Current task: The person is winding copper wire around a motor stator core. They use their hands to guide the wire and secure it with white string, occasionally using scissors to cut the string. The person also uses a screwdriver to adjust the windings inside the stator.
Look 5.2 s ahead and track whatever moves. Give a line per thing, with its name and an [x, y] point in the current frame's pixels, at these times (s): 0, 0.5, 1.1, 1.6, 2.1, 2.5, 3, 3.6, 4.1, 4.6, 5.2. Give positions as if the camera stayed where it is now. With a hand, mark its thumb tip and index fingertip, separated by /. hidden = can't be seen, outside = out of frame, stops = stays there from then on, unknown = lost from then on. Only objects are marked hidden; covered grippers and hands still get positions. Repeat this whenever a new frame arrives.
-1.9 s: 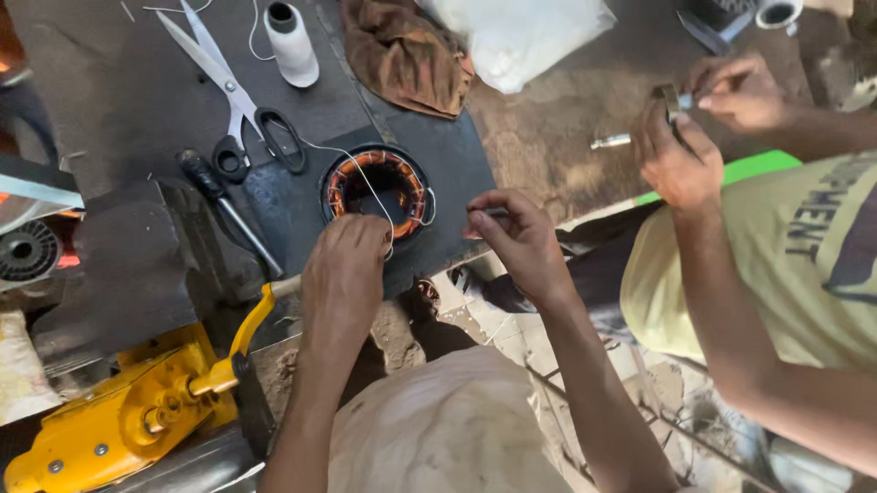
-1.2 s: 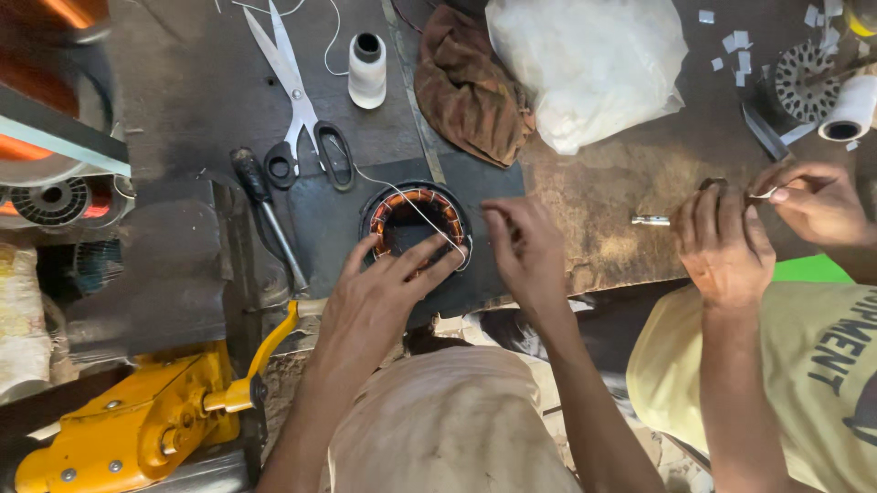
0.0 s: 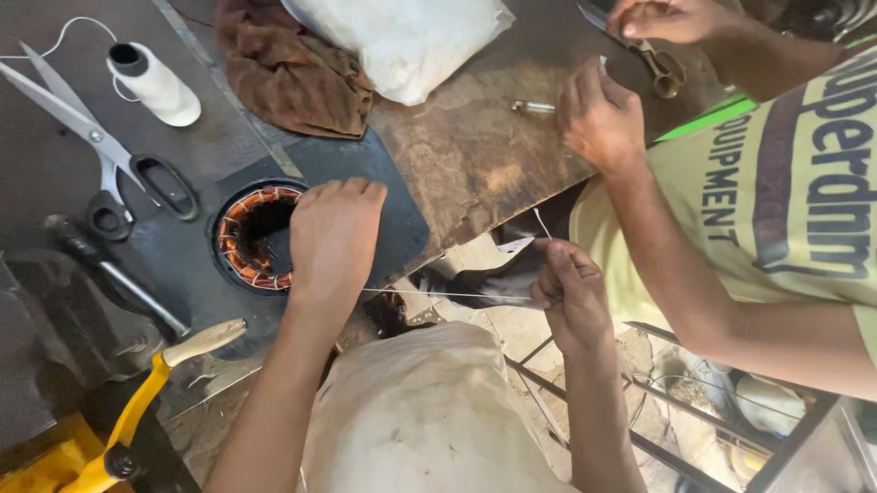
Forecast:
length of white binding string: [449, 294] [436, 297] [363, 301] [373, 299] [376, 298] [379, 300] [379, 302] [376, 304] [383, 300] [388, 296] [395, 288]
thin copper wire lacing needle: [386, 225] [437, 262] [494, 301] [501, 305] [509, 310] [508, 319] [522, 325] [523, 332] hidden hidden [529, 333]
left hand: [373, 212]/[376, 200] [396, 206]/[394, 206] [499, 310]/[497, 303] [505, 318]/[497, 307] [514, 326]/[510, 311] [508, 332]/[503, 314] [523, 329]/[514, 316] [525, 335]/[524, 322] [526, 339]/[536, 319] [524, 332]/[539, 314] [514, 349]/[531, 326]
right hand: [561, 252]/[546, 249] [526, 267]/[520, 258] [509, 314]/[507, 305] [515, 323]/[512, 316] [516, 332]/[515, 319] [532, 330]/[520, 316] [527, 343]/[525, 326] [527, 348]/[539, 326] [537, 344]/[547, 317] [543, 323]/[529, 313] [561, 307]/[553, 303]

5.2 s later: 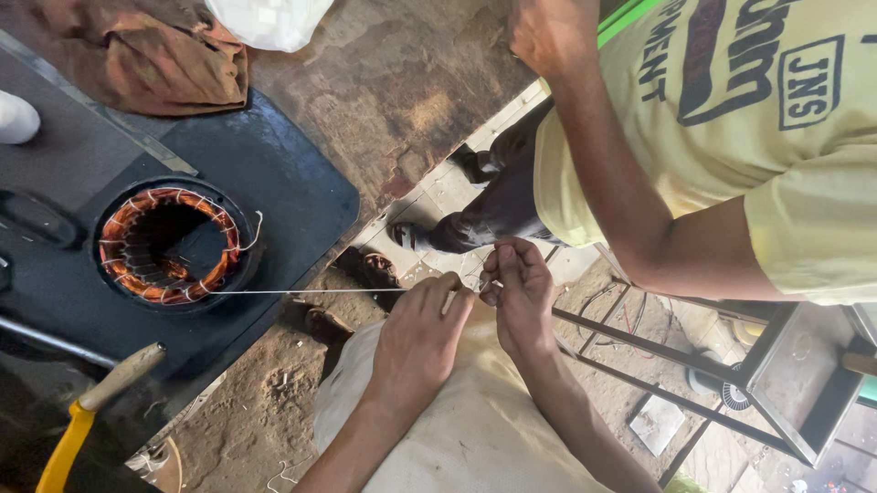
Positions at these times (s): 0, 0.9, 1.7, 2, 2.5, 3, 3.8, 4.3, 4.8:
motor stator with copper windings: [171, 244] [171, 244] [171, 244] [171, 244] [171, 244] [171, 244] [163, 263] [195, 255] [216, 256]
length of white binding string: [315, 290] [315, 315] [320, 315] [315, 316] [314, 312] [315, 311] [335, 280] [230, 243] [154, 200]
thin copper wire lacing needle: [476, 290] [447, 294] [441, 293] [440, 294] [446, 287] [448, 252] [446, 192] [251, 193] hidden
left hand: [455, 317]/[465, 288] [436, 303]/[434, 296] [433, 301]/[426, 299] [431, 303]/[425, 300] [439, 302]/[429, 298] [437, 303]/[429, 294] [163, 349]/[144, 320] [173, 327]/[149, 296] [169, 304]/[155, 294]
right hand: [504, 252]/[496, 249] [512, 258]/[510, 253] [461, 242]/[453, 232] [449, 261]/[439, 254] [456, 282]/[447, 267] [465, 263]/[459, 250] [451, 210]/[447, 211] [271, 182]/[244, 169] [197, 257]/[159, 239]

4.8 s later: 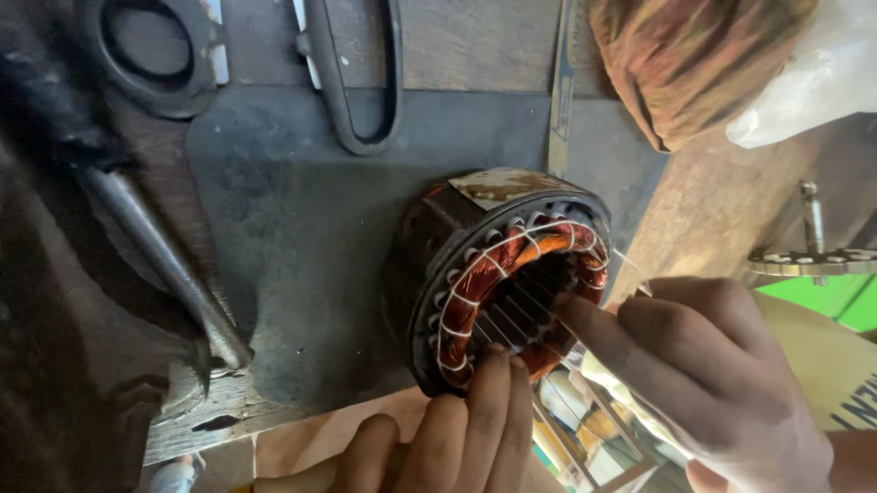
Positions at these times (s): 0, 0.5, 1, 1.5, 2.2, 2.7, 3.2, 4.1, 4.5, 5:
motor stator with copper windings: [510, 285] [521, 279] [519, 270] [500, 262] [508, 253] [502, 246] [509, 250] [524, 273] [529, 280] [539, 290]
length of white binding string: [628, 263] [639, 273] [638, 272] [597, 326] [541, 398] [583, 358] [544, 398] [512, 349] [581, 431] [562, 440]
thin copper wire lacing needle: hidden hidden hidden [550, 318] [565, 344] [605, 344] [565, 429] hidden hidden [697, 434]
left hand: [509, 390]/[509, 364] [514, 394]/[509, 359] [528, 367]/[506, 374] [505, 391]/[522, 346] [510, 396]/[523, 387] [514, 390]/[510, 381] [522, 388]/[507, 382] [535, 409]/[528, 396] [529, 403]/[554, 388] [531, 408]/[550, 401]
right hand: [613, 402]/[580, 308] [623, 347]/[572, 309] [620, 337]/[567, 312] [582, 352]/[571, 304] [597, 358]/[578, 339] [613, 438]/[676, 422] [590, 455]/[597, 451] [560, 453]/[541, 431] [571, 395]/[598, 403] [710, 421]/[712, 399]

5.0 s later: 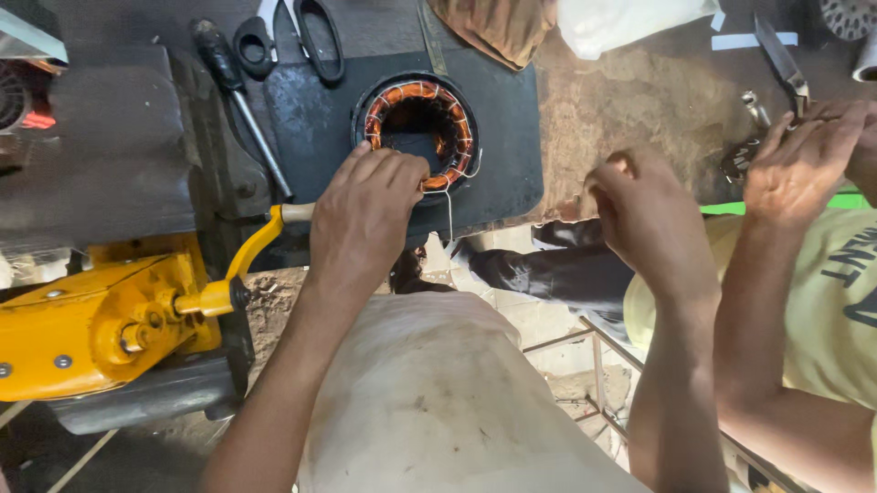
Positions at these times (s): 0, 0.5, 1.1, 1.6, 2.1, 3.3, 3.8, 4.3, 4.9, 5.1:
motor stator with copper windings: [417, 134] [417, 157] [424, 137] [418, 133] [417, 125] [415, 115] [407, 117] stops
length of white binding string: [449, 212] [452, 231] [459, 206] [450, 212] [443, 200] [440, 163] [446, 186] [451, 210] [457, 179] [461, 187]
left hand: [422, 193]/[421, 173] [437, 224]/[438, 201] [424, 196]/[423, 151] [418, 200]/[423, 167] [421, 186]/[429, 168] [426, 189]/[423, 157] [413, 133]/[415, 107] [454, 93]/[461, 50] [431, 177]/[432, 154] [430, 182]/[451, 147]
right hand: [561, 189]/[551, 171] [454, 208]/[446, 198] [445, 199]/[447, 182] [432, 189]/[462, 170] [487, 219]/[464, 233] [456, 191]/[436, 167] [503, 137]/[472, 138] [490, 135]/[471, 155] [537, 142]/[511, 158] [539, 149]/[513, 163]

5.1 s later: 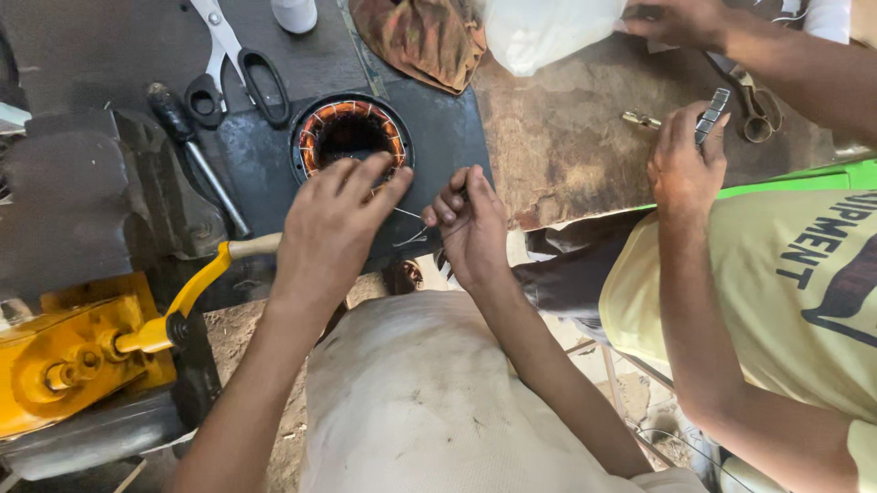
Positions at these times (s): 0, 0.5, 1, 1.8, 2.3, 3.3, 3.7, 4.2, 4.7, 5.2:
length of white binding string: [410, 215] [398, 202] [404, 211] [384, 192] [395, 197] [415, 208] [412, 209] [409, 206] [414, 215] [419, 217]
left hand: [375, 212]/[390, 178] [390, 231]/[389, 213] [397, 211]/[403, 206] [388, 210]/[382, 199] [385, 218]/[376, 204] [401, 213]/[401, 201] [403, 218]/[399, 208] [372, 251]/[377, 215] [395, 227]/[394, 215] [397, 233]/[402, 217]
right hand: [483, 173]/[460, 189] [403, 183]/[396, 163] [397, 197]/[389, 176] [391, 199]/[398, 188] [389, 203]/[385, 193] [416, 220]/[413, 208] [415, 219]/[416, 209] [423, 208]/[428, 195] [430, 218]/[427, 205] [442, 225]/[430, 211]

